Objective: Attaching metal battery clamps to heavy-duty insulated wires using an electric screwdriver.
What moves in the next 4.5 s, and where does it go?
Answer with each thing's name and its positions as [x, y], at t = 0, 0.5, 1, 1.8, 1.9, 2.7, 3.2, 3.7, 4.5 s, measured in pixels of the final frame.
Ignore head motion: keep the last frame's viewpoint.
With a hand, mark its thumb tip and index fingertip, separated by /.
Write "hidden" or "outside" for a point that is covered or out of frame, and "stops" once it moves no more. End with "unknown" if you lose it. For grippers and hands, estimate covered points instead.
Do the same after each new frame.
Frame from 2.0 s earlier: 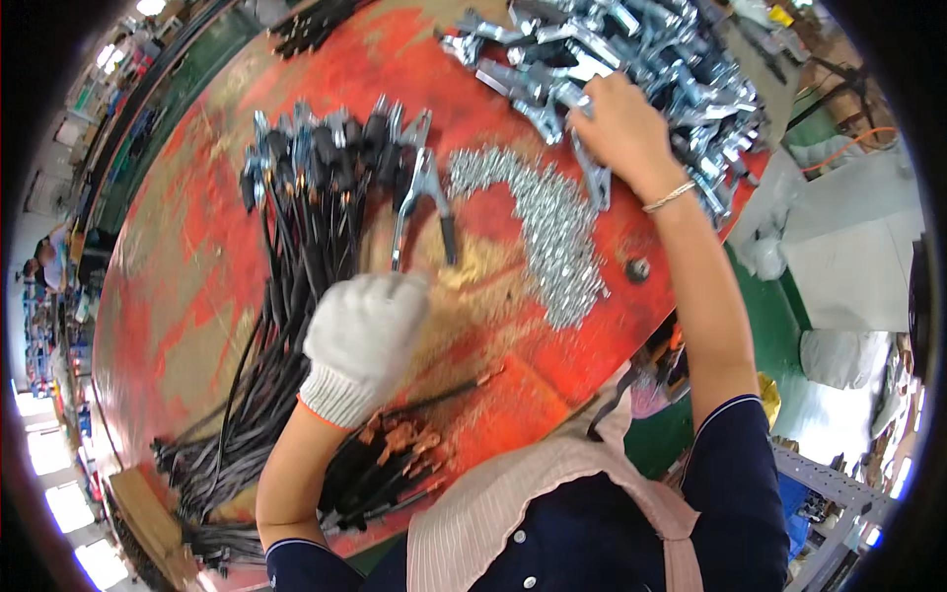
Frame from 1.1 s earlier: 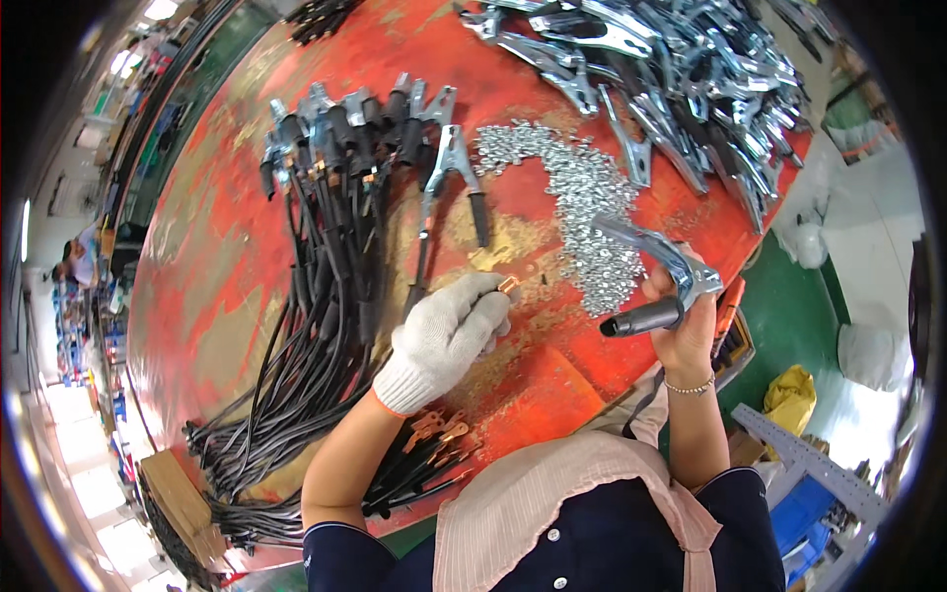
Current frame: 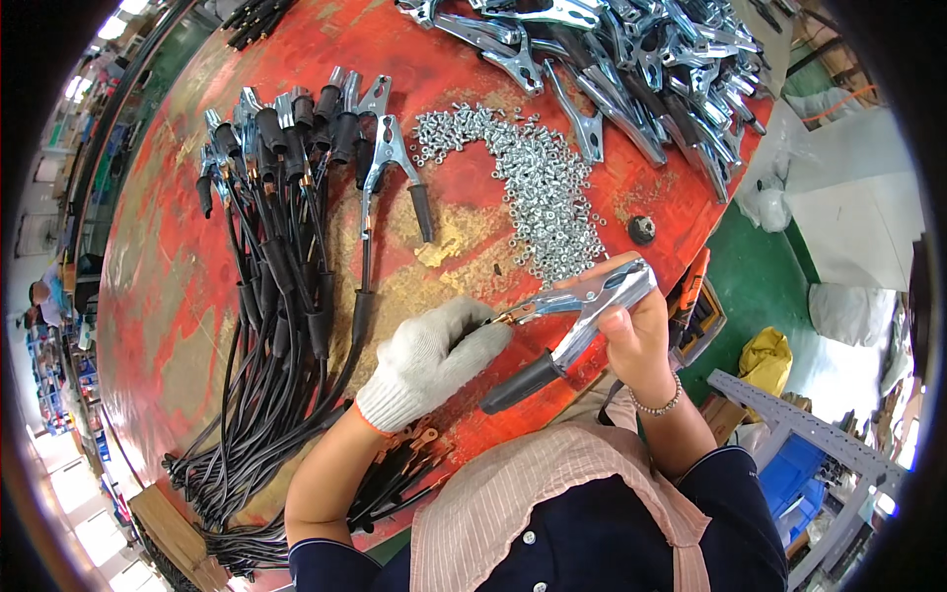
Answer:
metal battery clamp with black grip: [584, 315] [585, 313] [588, 313] [536, 257] [538, 260] [589, 310] [484, 218] [499, 226] [519, 233]
black cable with copper lug: [488, 321] [491, 321] [509, 324] [479, 282] [480, 284] [505, 314] [449, 265] [459, 270] [468, 281]
left hand: [494, 336]/[485, 330] [495, 336]/[486, 330] [507, 337]/[510, 323] [473, 293]/[482, 291] [476, 296]/[485, 292] [482, 327]/[493, 279] [446, 280]/[455, 260] [458, 285]/[471, 263] [474, 294]/[486, 272]
right hand: [597, 315]/[589, 278] [603, 312]/[586, 275] [605, 313]/[575, 280] [547, 232]/[558, 227] [549, 232]/[559, 227] [541, 284]/[520, 297] [534, 270]/[540, 263] [531, 279]/[534, 270] [495, 281]/[494, 268]

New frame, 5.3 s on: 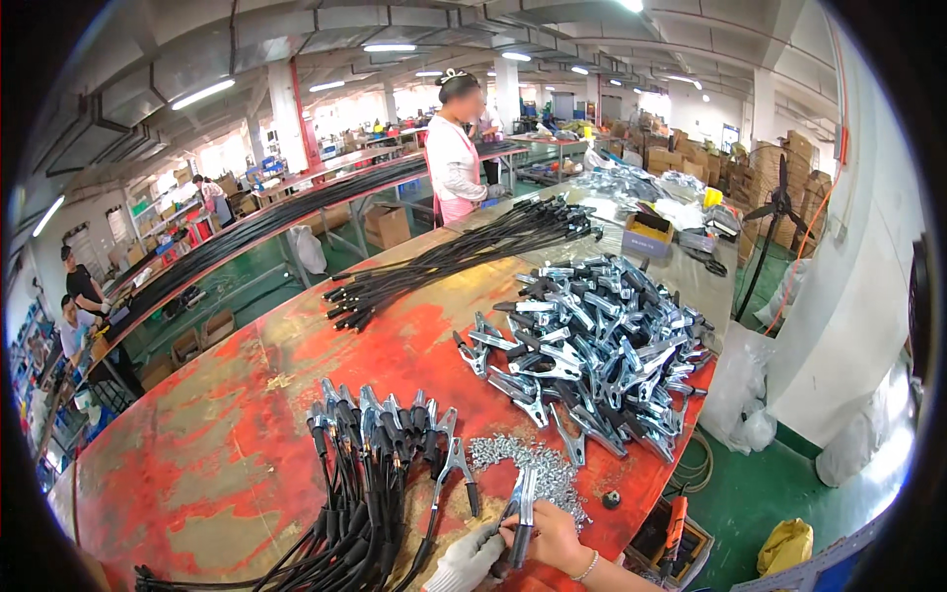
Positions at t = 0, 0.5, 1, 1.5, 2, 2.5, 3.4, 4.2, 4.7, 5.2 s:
metal battery clamp with black grip: [522, 506] [522, 506] [523, 504] [519, 504] [535, 509] [539, 513] [535, 494] [482, 497] [518, 573] [518, 573]
black cable with copper lug: hidden hidden hidden hidden [500, 539] [505, 541] outside outside outside outside
left hand: [500, 540]/[502, 531] [499, 540]/[506, 531] [501, 539]/[504, 528] [501, 541]/[507, 533] [502, 541]/[506, 528] [502, 543]/[505, 531] outside [197, 563]/[180, 567] [259, 490]/[252, 476] [312, 463]/[312, 457]
right hand: [505, 533]/[510, 523] [505, 532]/[511, 522] [507, 532]/[511, 521] [509, 535]/[511, 526] [520, 539]/[513, 525] [520, 543]/[521, 531] [545, 484]/[523, 475] [479, 488]/[472, 479] [489, 512]/[502, 480] outside/[599, 591]

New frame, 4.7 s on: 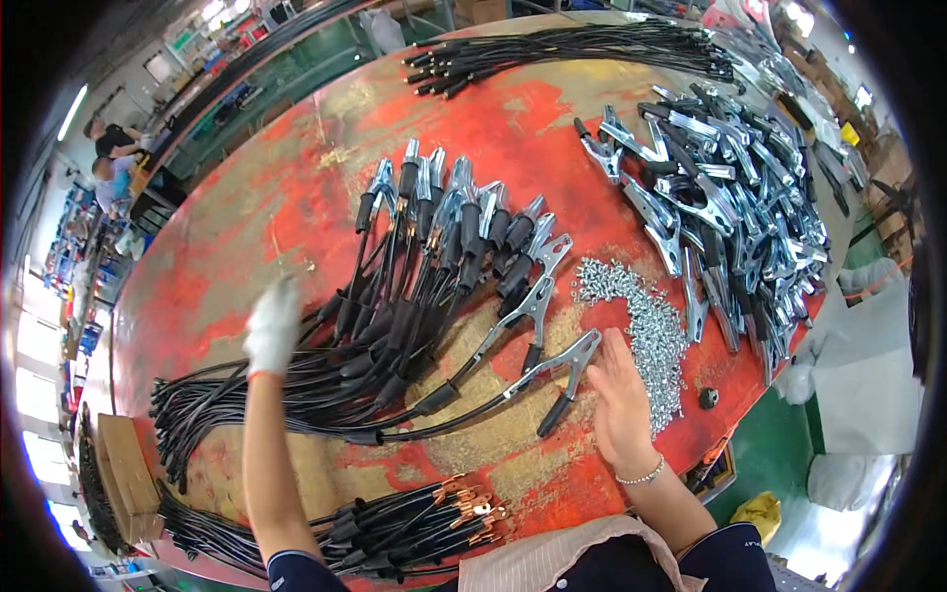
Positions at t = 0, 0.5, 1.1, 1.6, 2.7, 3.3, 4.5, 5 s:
bundle of black cables with clamps: [392, 326] [395, 318] [425, 372] [425, 372] [443, 385] stops
round black nut holder: [709, 398] [709, 398] [712, 400] [716, 402] [680, 397] [391, 403] hidden hidden
metal clamp on black cable: hidden hidden hidden hidden [361, 315] [334, 365] [313, 342] [313, 328]
left hand: [292, 302]/[285, 283] [362, 261]/[363, 252] [394, 314]/[386, 295] [410, 275]/[414, 278] [391, 405]/[386, 395] [376, 445]/[364, 401] [367, 418]/[336, 368] [347, 391]/[328, 361]
right hand: [589, 373]/[608, 328] [645, 506]/[650, 498] [703, 391]/[711, 373] [703, 411]/[715, 390] [692, 404]/[682, 380] [413, 403]/[401, 376] unknown

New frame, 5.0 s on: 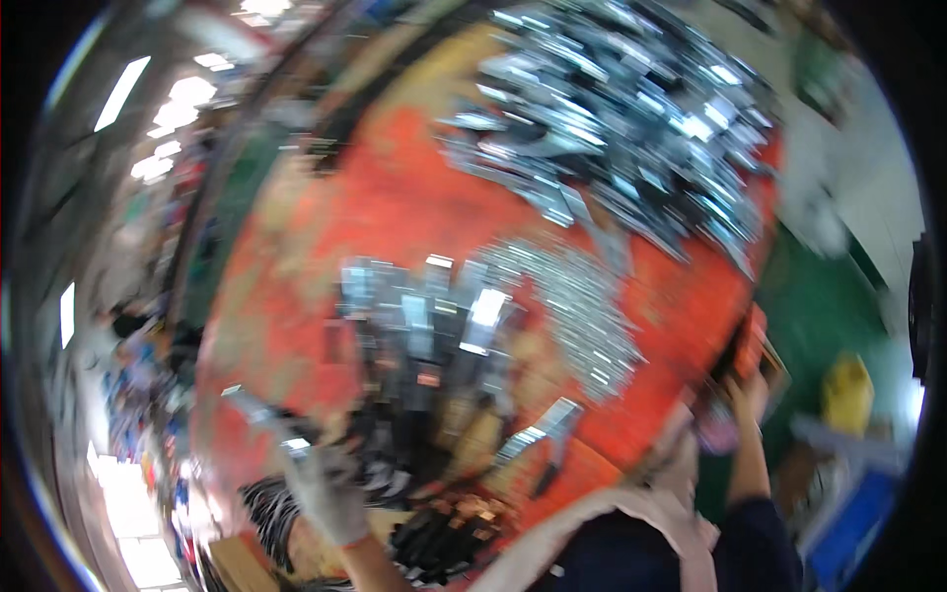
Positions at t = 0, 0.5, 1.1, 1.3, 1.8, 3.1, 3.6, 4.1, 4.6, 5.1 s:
orange electric screwdriver: [749, 348] [755, 381] [671, 577] [503, 480] [476, 386] [293, 572] [311, 466] [362, 428] [346, 442] [432, 430]
metal clamp on black cable: [269, 420] [272, 421] [268, 444] [279, 436] [297, 446] [322, 435] [328, 449] [349, 447] [341, 462] [207, 355]
left hand: [308, 456]/[293, 438] [316, 457]/[298, 438] [315, 470]/[307, 439] [321, 473]/[312, 442] [338, 481]/[327, 442] [362, 472]/[351, 444] [347, 486]/[300, 463] [378, 502]/[338, 462] [371, 510]/[346, 480] [233, 362]/[210, 362]
right hand: [733, 383]/[750, 372] [774, 365]/[762, 364] [728, 325]/[676, 221] [520, 512]/[466, 253] [270, 575]/[214, 431] [304, 545]/[297, 492] [354, 478]/[351, 429] [372, 481]/[359, 414] [371, 482]/[361, 422] [432, 429]/[451, 340]

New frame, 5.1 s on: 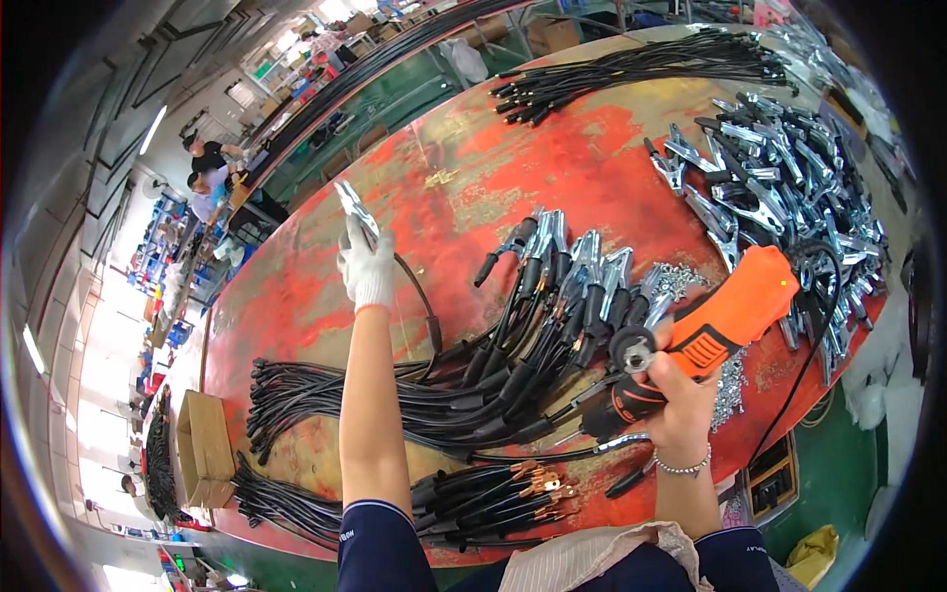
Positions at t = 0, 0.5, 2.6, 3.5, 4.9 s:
round black nut holder: [633, 352] [634, 346] [467, 366] [467, 366] hidden
orange electric screwdriver: [703, 337] [704, 333] [525, 308] [529, 314] [732, 407]
metal clamp on black cable: [358, 218] [447, 232] stops
metal clamp on black cable: [503, 249] [513, 246] [438, 326] [441, 327] [479, 309]
left hand: [386, 237]/[355, 226] [523, 287]/[519, 257] [451, 400]/[456, 356] [450, 400]/[458, 360] [505, 373]/[495, 334]
right hand: [643, 360]/[675, 303] [651, 357]/[686, 302] [478, 366]/[494, 315] [480, 363]/[498, 309] [763, 430]/[844, 357]

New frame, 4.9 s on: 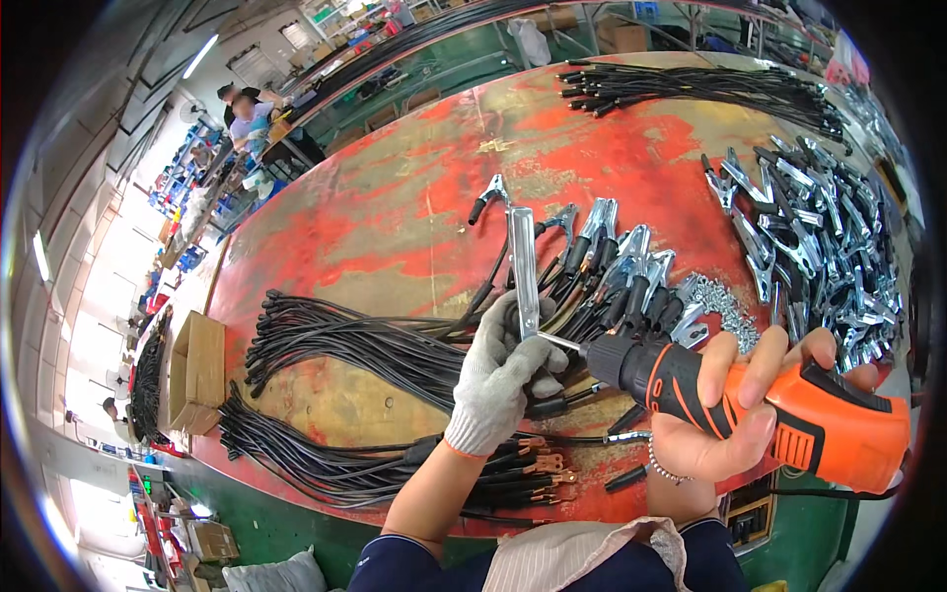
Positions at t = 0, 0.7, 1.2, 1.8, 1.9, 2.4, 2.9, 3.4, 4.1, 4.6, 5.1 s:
round black nut holder: hidden hidden hidden hidden [603, 318] [702, 319] [689, 319] [666, 352] hidden hidden hidden
orange electric screwdriver: [769, 407] [746, 425] [770, 425] [627, 301] [659, 311] [753, 334] [742, 335] [733, 349] [610, 286] [613, 289] [770, 402]
metal clamp on black cable: [524, 274] [538, 270] [571, 272] [630, 286] [538, 189] [531, 198] [507, 235] stops
metal clamp on black cable: [558, 223] [558, 223] [558, 223] [558, 223] [558, 223] [558, 223] [549, 216] [496, 181] [534, 273] [530, 269] [548, 261]
left hand: [541, 342]/[536, 302] [550, 342]/[533, 299] [541, 341]/[518, 299] [534, 345]/[518, 295] [501, 299]/[472, 255] [526, 230]/[521, 209] [544, 250]/[538, 247] [508, 243]/[507, 236] [524, 351]/[533, 311] [532, 348]/[540, 300] [558, 326]/[555, 292]
right hand: [796, 431]/[866, 381] [655, 440]/[856, 412] [720, 464]/[854, 415] [573, 337]/[602, 294] [612, 328]/[641, 291] [705, 330]/[723, 316] [701, 335]/[731, 303] [684, 363]/[718, 313] [544, 322]/[577, 264] [555, 323]/[577, 272] [748, 414]/[867, 368]

